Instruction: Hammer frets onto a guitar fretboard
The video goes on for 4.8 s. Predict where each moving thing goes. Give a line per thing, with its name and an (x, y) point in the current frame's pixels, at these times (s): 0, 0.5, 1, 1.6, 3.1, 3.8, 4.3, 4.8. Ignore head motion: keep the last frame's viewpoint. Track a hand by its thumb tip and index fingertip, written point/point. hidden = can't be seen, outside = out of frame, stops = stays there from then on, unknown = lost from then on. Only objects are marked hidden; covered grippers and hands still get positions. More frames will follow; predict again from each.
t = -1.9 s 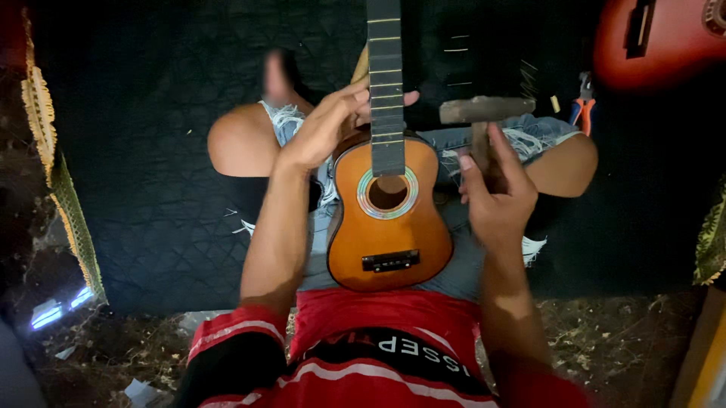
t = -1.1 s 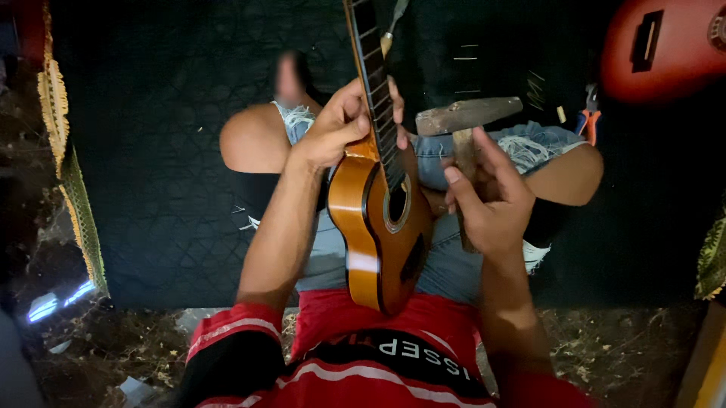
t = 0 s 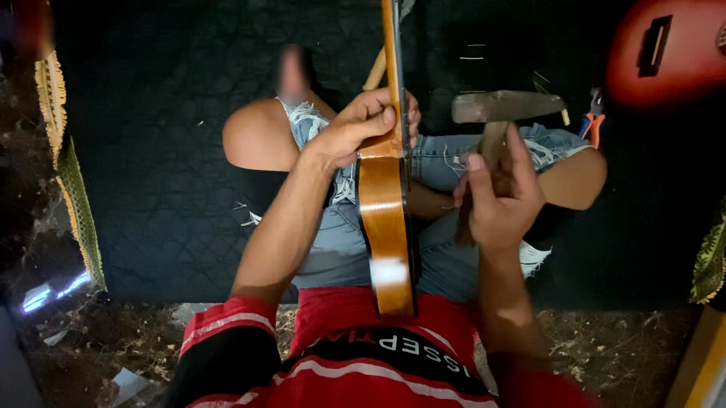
small orange guitar: (386, 193) (383, 195) (382, 198) (391, 197) (401, 201) (407, 198) (405, 195) (415, 193)
wooden-handled hammer: (495, 130) (463, 136) (464, 147) (503, 147) (488, 161) (519, 129) (449, 118) (454, 120)
left hand: (397, 106)/(417, 112) (392, 113)/(410, 114) (392, 114)/(410, 108) (403, 115)/(427, 113) (401, 120)/(414, 102) (412, 122)/(436, 95) (404, 128)/(416, 99) (414, 120)/(384, 121)
right hand: (475, 162)/(508, 124) (438, 167)/(467, 132) (437, 170)/(465, 138) (448, 173)/(475, 142) (460, 177)/(472, 165) (488, 151)/(517, 119) (417, 128)/(423, 98) (562, 66)/(556, 49)

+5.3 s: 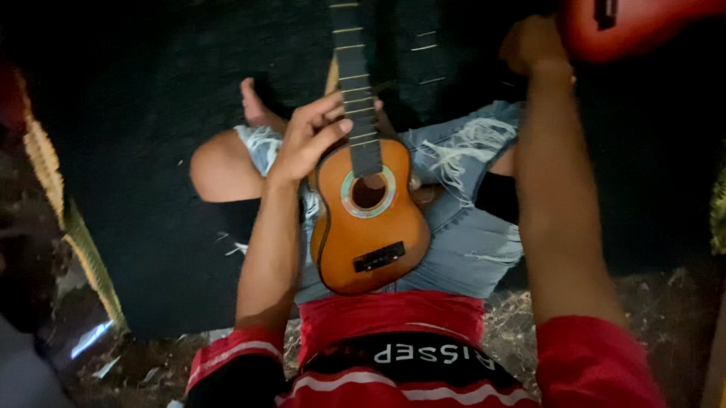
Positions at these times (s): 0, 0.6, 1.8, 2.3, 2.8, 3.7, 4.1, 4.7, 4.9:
thin brass fret wire: hidden (414, 65) (356, 111) stops
left hand: (350, 123)/(371, 99) (339, 116)/(360, 91) stops
right hand: (506, 48)/(507, 47) (416, 75)/(416, 66) (371, 112)/(362, 104) (384, 110)/(378, 99) (374, 112)/(375, 110) (375, 111)/(374, 111) (379, 109)/(379, 107) (372, 112)/(377, 110) (371, 110)/(379, 112)

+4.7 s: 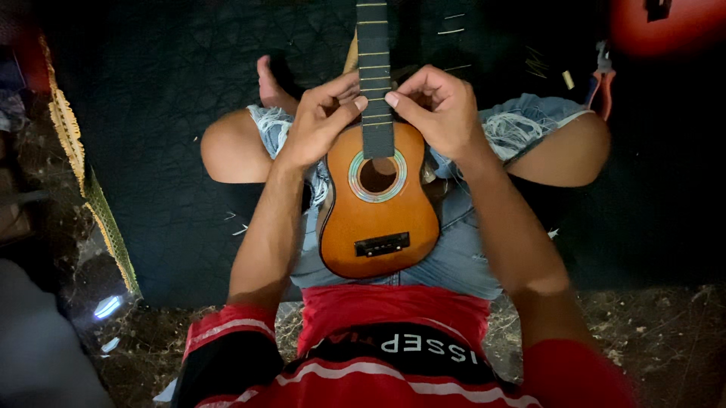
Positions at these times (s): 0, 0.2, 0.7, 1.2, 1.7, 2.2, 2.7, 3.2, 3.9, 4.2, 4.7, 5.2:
small orange guitar: (378, 175) (378, 175) (377, 174) (378, 175) (372, 177) (368, 179) (355, 187) (350, 204) stops
wooden-handled hammer: (428, 172) (428, 172) (428, 172) (428, 172) (428, 172) (428, 172) (428, 172) (396, 96) (415, 95) (425, 94) (443, 93) (419, 131)
thin brass fret wire: (377, 99) (377, 99) (377, 98) (376, 98) (376, 101) (376, 104) (354, 111) (350, 127) (351, 112) (351, 124) stops
left hand: (366, 98)/(382, 75) (365, 98)/(380, 74) (365, 96)/(382, 73) (360, 94)/(378, 72) (363, 99)/(383, 77) (368, 100)/(340, 108) (353, 113)/(366, 95) (346, 129)/(362, 103) (333, 114)/(362, 98) (344, 125)/(360, 94) stops
right hand: (392, 100)/(397, 99) (390, 98)/(398, 101) (391, 97)/(399, 100) (392, 98)/(398, 100) (390, 98)/(400, 103) (385, 101)/(393, 102) (415, 78)/(414, 78) (390, 113)/(393, 93) (388, 119)/(397, 90) (394, 126)/(394, 94) (449, 87)/(445, 49) (415, 185)/(430, 125)

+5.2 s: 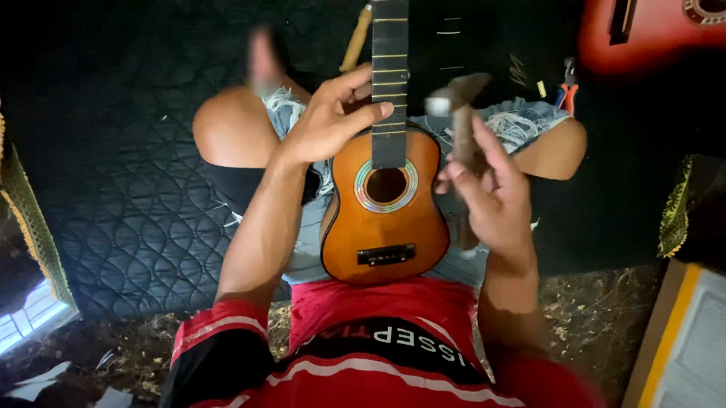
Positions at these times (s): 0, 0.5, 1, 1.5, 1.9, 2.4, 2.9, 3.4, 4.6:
wooden-handled hammer: (462, 119) (452, 126) (450, 131) (442, 128) (456, 140) (483, 139) (490, 138) (463, 121) (454, 126)
left hand: (391, 105)/(406, 78) (391, 104)/(406, 74) (390, 105)/(405, 84) (392, 99)/(407, 69) (377, 105)/(369, 111) (378, 100)/(408, 88) (384, 107)/(403, 84) (389, 91)/(407, 83) (390, 95)/(403, 91)
right hand: (453, 171)/(471, 114) (439, 176)/(464, 126) (450, 173)/(466, 137) (448, 169)/(450, 138) (449, 170)/(457, 150) (465, 181)/(497, 144) (466, 186)/(498, 140) (445, 164)/(469, 116) (436, 163)/(463, 122)

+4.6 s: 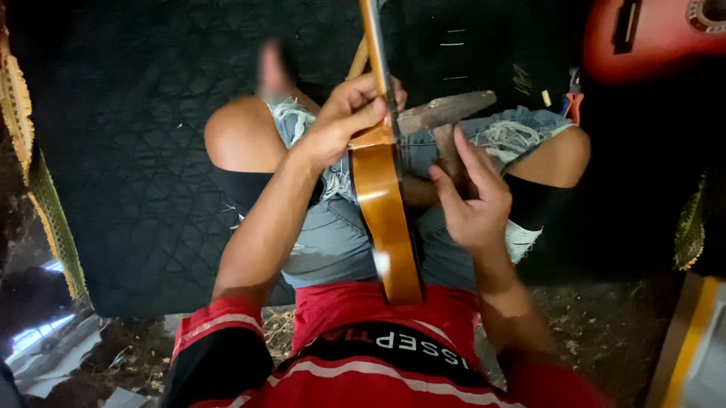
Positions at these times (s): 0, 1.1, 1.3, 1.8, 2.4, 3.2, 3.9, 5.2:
small orange guitar: (381, 184) (387, 181) (387, 179) (399, 183) (396, 178) (392, 181) (397, 174) (387, 177)
wooden-handled hammer: (445, 134) (497, 106) (509, 87) (511, 87) (510, 88) (445, 106) (417, 102) (417, 102)
thin brass fret wire: (456, 31) (456, 31) (456, 31) (456, 31) (456, 31) (456, 31) (458, 33) (394, 40)
left hand: (386, 105)/(400, 102) (394, 95)/(411, 88) (396, 92)/(415, 80) (389, 87)/(412, 70) (391, 106)/(405, 79) (389, 106)/(388, 108) (398, 103)/(411, 88) (368, 46)/(391, 56)
right hand: (433, 170)/(458, 131) (472, 149)/(504, 104) (483, 119)/(512, 83) (486, 115)/(510, 81) (482, 111)/(508, 81) (435, 125)/(441, 87) (473, 37)/(468, 26) (414, 42)/(409, 31)

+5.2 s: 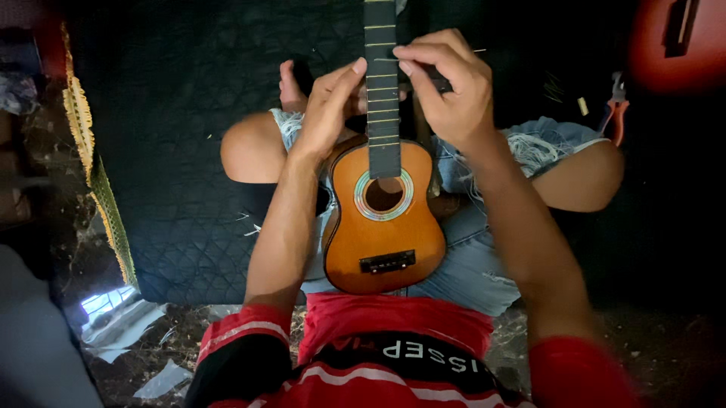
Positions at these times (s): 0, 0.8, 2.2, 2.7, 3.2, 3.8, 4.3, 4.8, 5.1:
thin brass fret wire: (386, 59) hidden (480, 61) hidden hidden hidden hidden hidden hidden
left hand: (362, 65)/(389, 72) (362, 66)/(387, 81) (365, 69)/(391, 77) (364, 68)/(383, 85) (367, 67)/(388, 79) (365, 66)/(387, 81) (364, 65)/(381, 80) (363, 65)/(376, 90) (365, 65)/(385, 86)
right hand: (406, 61)/(398, 50) (514, 44)/(510, 34) (561, 62)/(556, 61) (397, 61)/(398, 57) (388, 60)/(391, 55) (401, 63)/(388, 53) (397, 63)/(386, 53) (400, 70)/(393, 49) (402, 63)/(403, 59)

